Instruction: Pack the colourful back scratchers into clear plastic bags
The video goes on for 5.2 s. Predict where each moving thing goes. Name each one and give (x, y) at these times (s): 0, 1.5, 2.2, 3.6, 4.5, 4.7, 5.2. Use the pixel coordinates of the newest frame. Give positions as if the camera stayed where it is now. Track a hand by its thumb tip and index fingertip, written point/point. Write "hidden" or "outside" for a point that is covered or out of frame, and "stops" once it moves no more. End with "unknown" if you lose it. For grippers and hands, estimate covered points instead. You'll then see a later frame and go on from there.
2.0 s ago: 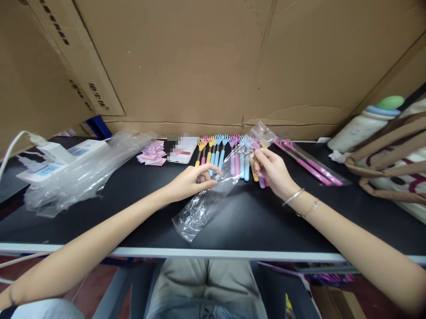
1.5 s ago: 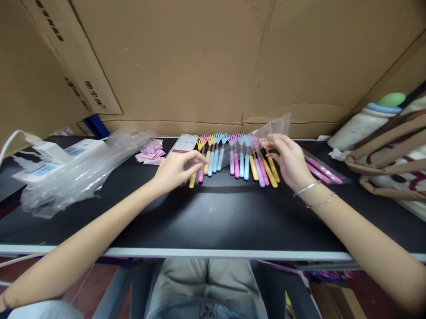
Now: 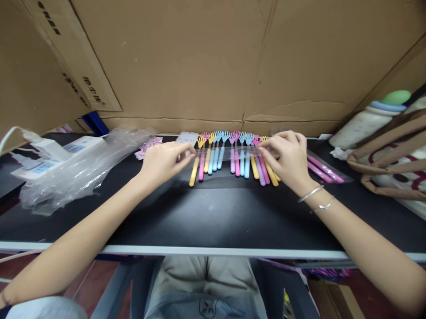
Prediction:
clear plastic bag: (228, 152) (218, 135) (219, 168) (217, 171) (225, 173) (227, 169) (214, 174)
yellow back scratcher: (272, 164) (272, 164) (270, 159) (286, 143) (245, 169) (247, 165) (243, 171)
left hand: (192, 155)/(191, 154) (170, 129)/(162, 126) (214, 182)/(216, 182) (216, 191)/(222, 189) (222, 196)/(232, 188) (220, 195)/(232, 185) (217, 185)/(224, 173)
right hand: (259, 149)/(260, 151) (271, 140)/(277, 133) (253, 153)/(253, 150) (282, 145)/(284, 144) (231, 180)/(233, 173) (236, 175)/(235, 167) (243, 179)/(237, 180)

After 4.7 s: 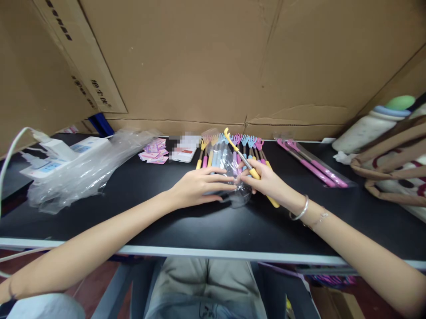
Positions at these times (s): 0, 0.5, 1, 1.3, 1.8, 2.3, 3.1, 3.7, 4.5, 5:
clear plastic bag: (230, 172) (217, 176) (220, 184) (215, 181) (204, 177) (196, 180) (198, 175) (204, 169) (199, 167) (196, 168)
yellow back scratcher: (250, 168) (246, 173) (245, 176) (249, 170) (260, 161) (257, 165) (259, 163) (269, 156) (274, 167) (270, 168)
left hand: (223, 197)/(234, 187) (219, 188)/(227, 176) (222, 198)/(229, 180) (220, 188)/(225, 176) (217, 190)/(218, 170) (238, 190)/(241, 168) (236, 182)/(238, 166) (229, 173)/(231, 160) stops
right hand: (238, 178)/(238, 170) (245, 182)/(240, 183) (242, 184)/(236, 183) (243, 177)/(238, 177) (246, 169)/(247, 161) (243, 172)/(243, 163) (245, 167)/(242, 158) (264, 148)/(258, 154) (274, 171)/(267, 174) (269, 173)/(262, 175)

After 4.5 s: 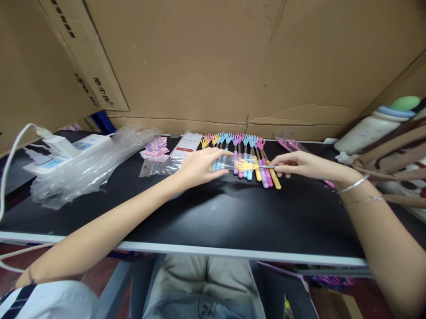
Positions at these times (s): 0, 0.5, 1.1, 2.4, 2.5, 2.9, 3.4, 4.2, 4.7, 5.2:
yellow back scratcher: (276, 167) (271, 168) (270, 171) (272, 171) (272, 171) (271, 172) (267, 171) (266, 172) (263, 173) (254, 170)
left hand: (226, 171)/(231, 155) (227, 171)/(232, 158) (227, 175)/(233, 161) (226, 174)/(239, 165) (226, 174)/(239, 165) (227, 175)/(240, 165) (227, 177)/(240, 166) (228, 177)/(241, 166) (230, 180)/(242, 170) (228, 180)/(238, 162)
right hand: (275, 171)/(268, 173) (270, 172)/(263, 175) (271, 176)/(266, 182) (273, 174)/(266, 176) (273, 173)/(266, 175) (271, 173)/(267, 176) (266, 171)/(261, 171) (266, 172)/(263, 177) (261, 173)/(260, 175) (253, 172)/(252, 171)

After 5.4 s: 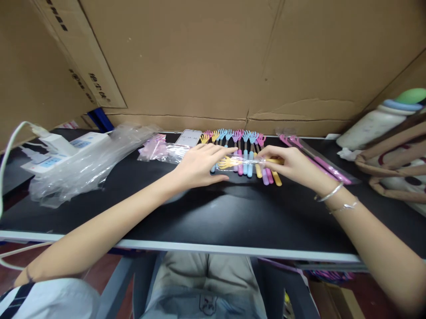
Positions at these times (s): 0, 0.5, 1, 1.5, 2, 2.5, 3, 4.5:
clear plastic bag: (205, 158) (205, 159) (202, 160) (202, 164) (207, 156) (209, 168) (210, 163) (211, 160)
yellow back scratcher: (256, 161) (256, 160) (251, 163) (245, 166) (245, 163) (243, 169) (240, 163) (228, 162)
left hand: (227, 176)/(234, 149) (227, 170)/(230, 152) (227, 170)/(232, 155) (230, 175)/(236, 161) (224, 172)/(228, 152) (225, 173)/(228, 161) (219, 167)/(222, 157) (219, 162)/(232, 151)
right hand: (259, 163)/(258, 162) (259, 163)/(259, 161) (258, 170)/(252, 164) (251, 171)/(246, 167) (255, 167)/(252, 163) (248, 174)/(247, 170) (259, 169)/(259, 169) (247, 168)/(252, 163)

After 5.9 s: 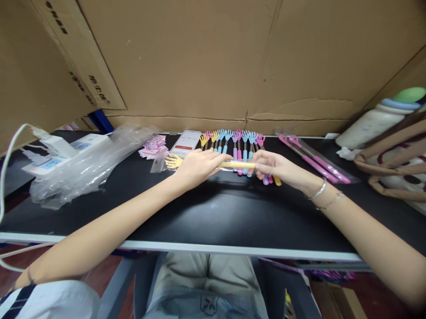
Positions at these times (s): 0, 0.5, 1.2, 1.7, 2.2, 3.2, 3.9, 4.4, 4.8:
clear plastic bag: (213, 162) (215, 162) (218, 163) (213, 163) (212, 163) (257, 134) (234, 157) (229, 160) (228, 161)
yellow back scratcher: (214, 163) (213, 163) (213, 165) (217, 168) (215, 162) (254, 135) (235, 155) (229, 160) (228, 161)
left hand: (224, 165)/(227, 159) (225, 166)/(230, 159) (226, 168)/(228, 158) (229, 169)/(226, 152) (225, 165)/(222, 157) (219, 152)/(224, 150) (230, 174)/(227, 170) (230, 182)/(223, 178) (230, 192)/(228, 183)
right hand: (254, 167)/(253, 165) (254, 167)/(247, 165) (252, 164)/(245, 166) (257, 155)/(253, 157) (254, 162)/(248, 153) (282, 140)/(287, 133) (245, 172)/(242, 173) (236, 182)/(240, 181) (236, 188)/(237, 186)

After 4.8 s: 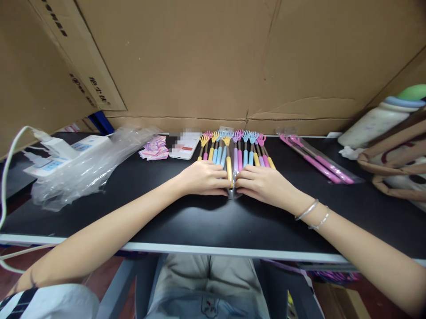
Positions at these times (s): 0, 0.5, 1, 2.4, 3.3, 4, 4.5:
left hand: (230, 193)/(229, 184) (227, 182)/(222, 183) (227, 181)/(222, 182) (226, 181)/(224, 178) (225, 179)/(221, 177) (232, 184)/(222, 178) (230, 178)/(224, 177)
right hand: (237, 189)/(238, 186) (238, 184)/(238, 186) (236, 180)/(240, 183) (237, 179)/(235, 182) (242, 178)/(241, 179) (235, 183)/(238, 181) (236, 179)/(238, 179)

